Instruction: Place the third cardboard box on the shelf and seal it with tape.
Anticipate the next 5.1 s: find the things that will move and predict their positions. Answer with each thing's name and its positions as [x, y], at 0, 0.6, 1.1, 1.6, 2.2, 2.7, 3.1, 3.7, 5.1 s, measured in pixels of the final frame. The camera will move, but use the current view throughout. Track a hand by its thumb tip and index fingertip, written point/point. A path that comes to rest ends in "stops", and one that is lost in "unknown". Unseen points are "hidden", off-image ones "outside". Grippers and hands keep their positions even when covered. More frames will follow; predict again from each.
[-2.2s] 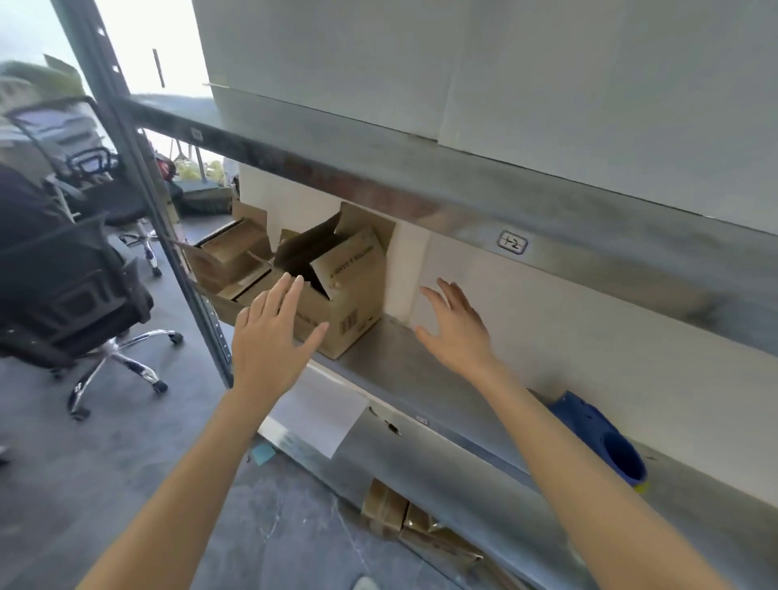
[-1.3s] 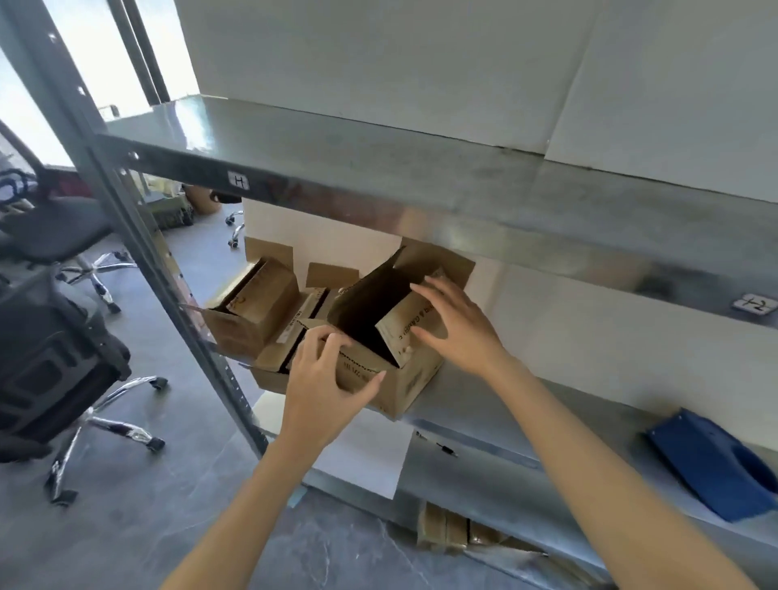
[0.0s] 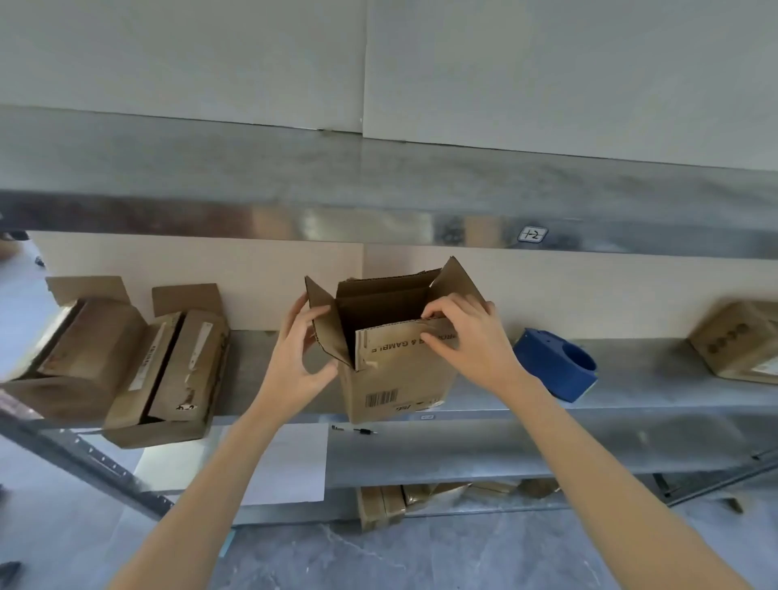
brown Procter & Gamble cardboard box: [395, 350] [420, 347] [422, 347] [425, 348] [418, 345] [419, 341] [414, 341] [414, 343] [446, 344]
left hand: [343, 360]/[331, 311] [365, 328]/[344, 294] [368, 343]/[360, 306] [372, 361]/[362, 320] [392, 355]/[379, 329] [382, 352]/[377, 321] [378, 348]/[367, 317] [376, 346]/[347, 289] [414, 344]/[408, 322]
right hand: [424, 332]/[424, 318] [437, 335]/[429, 326] [460, 298]/[455, 295] [457, 294]/[446, 280] [438, 289]/[427, 281] [457, 312]/[433, 303] [441, 355]/[436, 297] [438, 349]/[460, 276] [540, 355]/[548, 334]

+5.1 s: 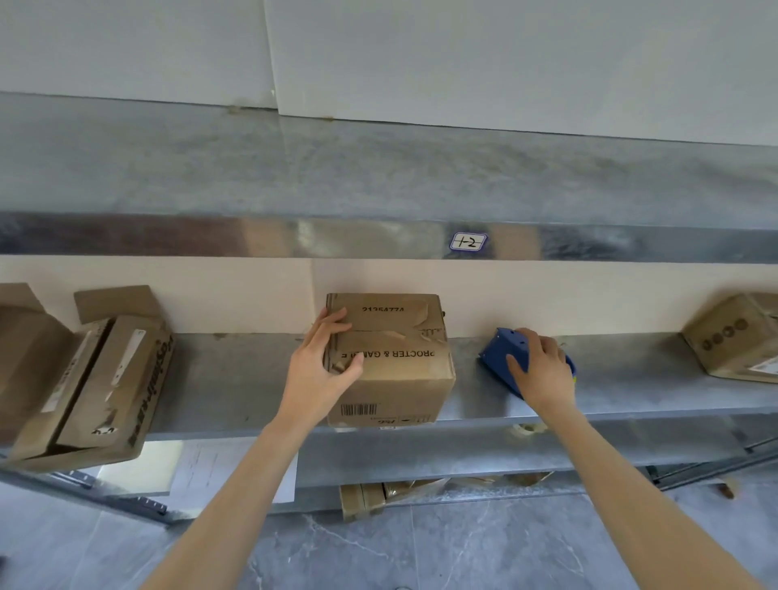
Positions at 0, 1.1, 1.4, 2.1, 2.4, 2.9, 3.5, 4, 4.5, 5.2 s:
brown Procter & Gamble cardboard box: [389, 360] [400, 355] [399, 355] [397, 357] [397, 360] [396, 363] [391, 379] [390, 374] [389, 377] [390, 397]
blue tape dispenser: [518, 362] [523, 364] [522, 363] [498, 368] [492, 375] [497, 347] [420, 338] [404, 329] [417, 331] [422, 377]
left hand: [359, 356]/[351, 331] [364, 357]/[359, 329] [363, 357]/[357, 328] [363, 355]/[357, 328] [365, 357]/[358, 330] [367, 360]/[357, 330] [373, 367]/[352, 331] [373, 361]/[355, 331] [361, 347]/[356, 321] [356, 335]/[376, 324]
right hand: [511, 360]/[522, 336] [512, 389]/[516, 329] [513, 393]/[515, 326] [480, 381]/[488, 330] [472, 392]/[478, 335] [481, 357]/[490, 299] [407, 346]/[412, 291] [407, 328]/[393, 279] [409, 329]/[393, 280] [415, 370]/[389, 319]

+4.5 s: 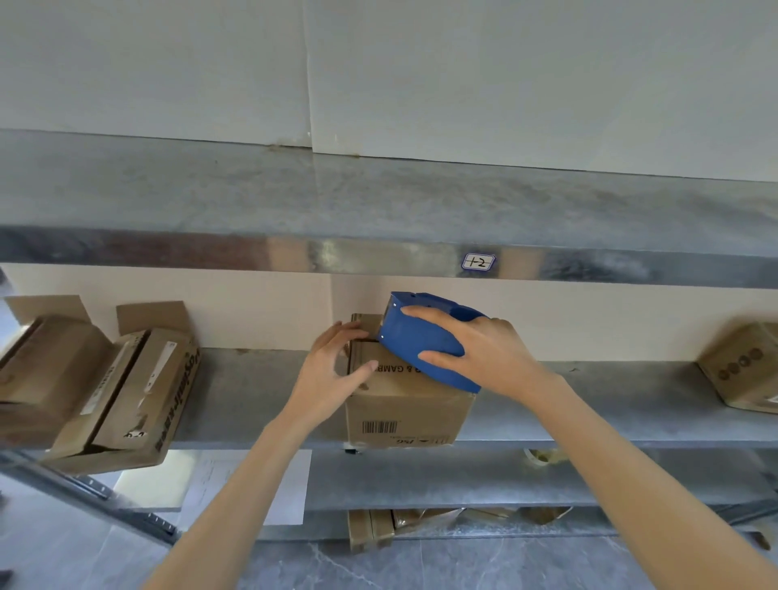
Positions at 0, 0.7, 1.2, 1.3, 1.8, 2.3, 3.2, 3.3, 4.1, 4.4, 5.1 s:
brown Procter & Gamble cardboard box: [404, 389] [405, 407] [405, 407] [405, 407] [405, 407] [405, 407] [410, 376] stops
blue tape dispenser: [432, 341] [431, 370] [421, 379] [422, 380] [453, 370] [499, 371] [523, 354] [524, 352] [519, 343] [512, 337] [513, 339]
left hand: [378, 362]/[373, 337] [373, 349]/[393, 339] [366, 348]/[388, 338] [364, 344]/[387, 340] [379, 332]/[386, 334] [325, 328]/[334, 324] [360, 353]/[340, 316] [360, 358]/[341, 324] [351, 362]/[332, 342] [351, 364]/[331, 342] [334, 341]/[328, 345]
right hand: [423, 344]/[409, 299] [429, 381]/[406, 332] [415, 412]/[395, 335] [419, 408]/[394, 341] [447, 392]/[419, 329] [499, 392]/[472, 331] [512, 377]/[497, 309] [514, 371]/[498, 309] [508, 352]/[483, 315] [506, 343]/[478, 310] [502, 348]/[474, 317]

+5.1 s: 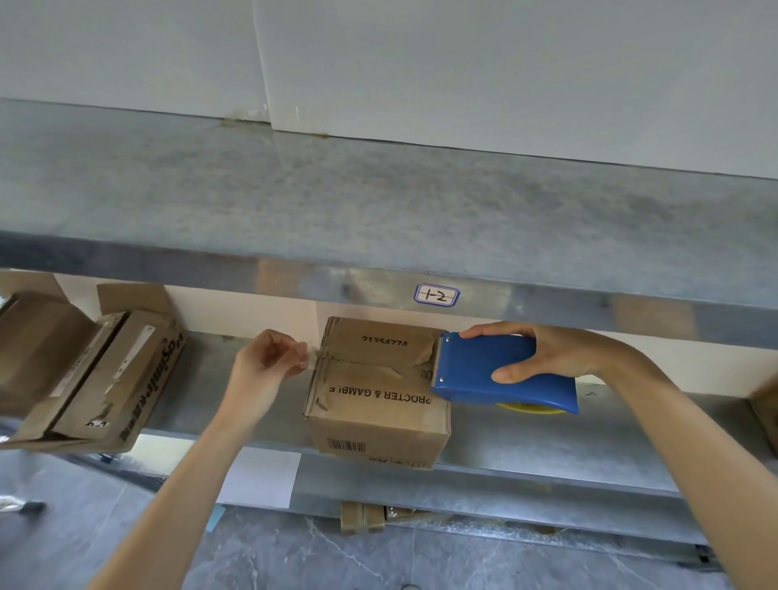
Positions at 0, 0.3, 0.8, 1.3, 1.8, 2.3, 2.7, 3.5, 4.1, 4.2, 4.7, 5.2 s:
blue tape dispenser: [503, 371] [503, 372] [504, 375] [503, 378] [502, 385] [520, 397] [563, 411] [528, 404] [489, 399] stops
left hand: [301, 348]/[294, 353] [304, 351]/[299, 358] [311, 357]/[310, 361] [314, 360]/[298, 351] [391, 384]/[383, 343] [390, 391]/[387, 346] [393, 390]/[388, 345] [392, 390]/[393, 343] [389, 388]/[381, 347] stops
right hand: [488, 381]/[461, 338] [492, 379]/[463, 337] [492, 384]/[465, 336] [494, 383]/[465, 338] [493, 391]/[462, 337] [523, 410]/[479, 349] [564, 424]/[518, 362] [503, 421]/[468, 366] [470, 415]/[475, 353] [466, 414]/[480, 356] [457, 407]/[467, 360] [466, 413]/[468, 364]

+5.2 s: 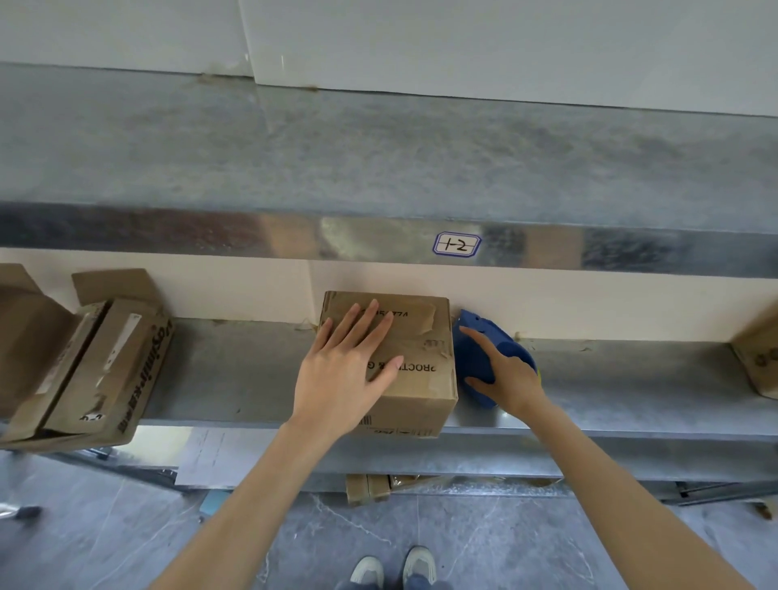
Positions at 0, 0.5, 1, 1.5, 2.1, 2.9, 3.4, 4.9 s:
blue tape dispenser: [490, 358] [489, 357] [488, 361] [506, 355] stops
left hand: [395, 353]/[383, 315] [398, 354]/[383, 314] [398, 357]/[389, 318] [393, 367]/[379, 307] [388, 372]/[372, 307] [394, 360]/[359, 286] [381, 350]/[355, 293] [343, 354]/[305, 335]
right hand: [470, 376]/[468, 329] [472, 375]/[476, 321] [480, 340]/[486, 301] [403, 322]/[397, 294] [388, 364]/[369, 320] [401, 308]/[427, 275] [405, 325]/[426, 280] [419, 337]/[423, 303]

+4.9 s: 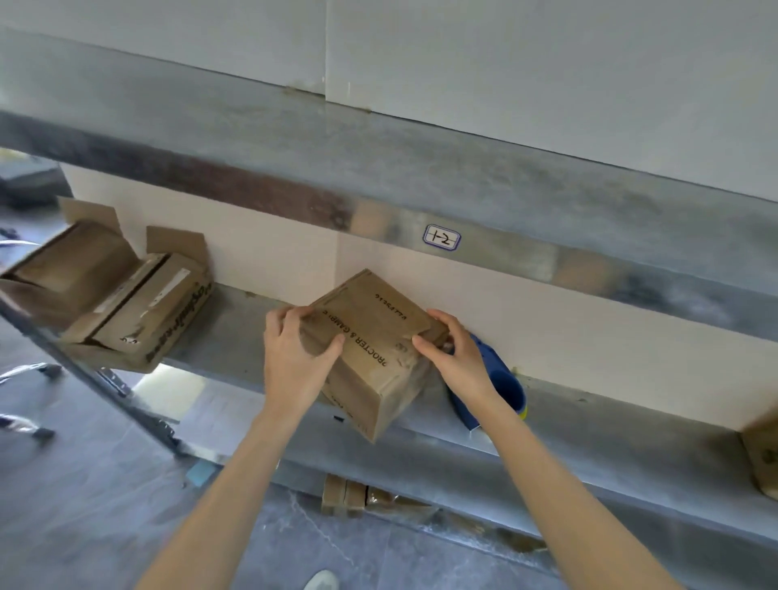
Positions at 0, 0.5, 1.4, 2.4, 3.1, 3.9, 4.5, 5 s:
brown Procter & Gamble cardboard box: [371, 350] [383, 365] [374, 365] stops
blue tape dispenser: [496, 381] [496, 381] [481, 378] [477, 376] [480, 369] [421, 452] [410, 476] [411, 477]
left hand: [343, 335]/[316, 311] [345, 343]/[318, 307] [314, 348]/[290, 316] [314, 367]/[295, 337] [313, 378]/[296, 344] [344, 382]/[365, 355] [346, 402]/[374, 403] [352, 414]/[371, 409]
right hand: [413, 337]/[425, 309] [403, 350]/[403, 320] [468, 397]/[478, 355] [467, 381]/[471, 335] [465, 367]/[470, 336] [411, 463]/[391, 415] [406, 488]/[378, 440] [406, 492]/[378, 442]

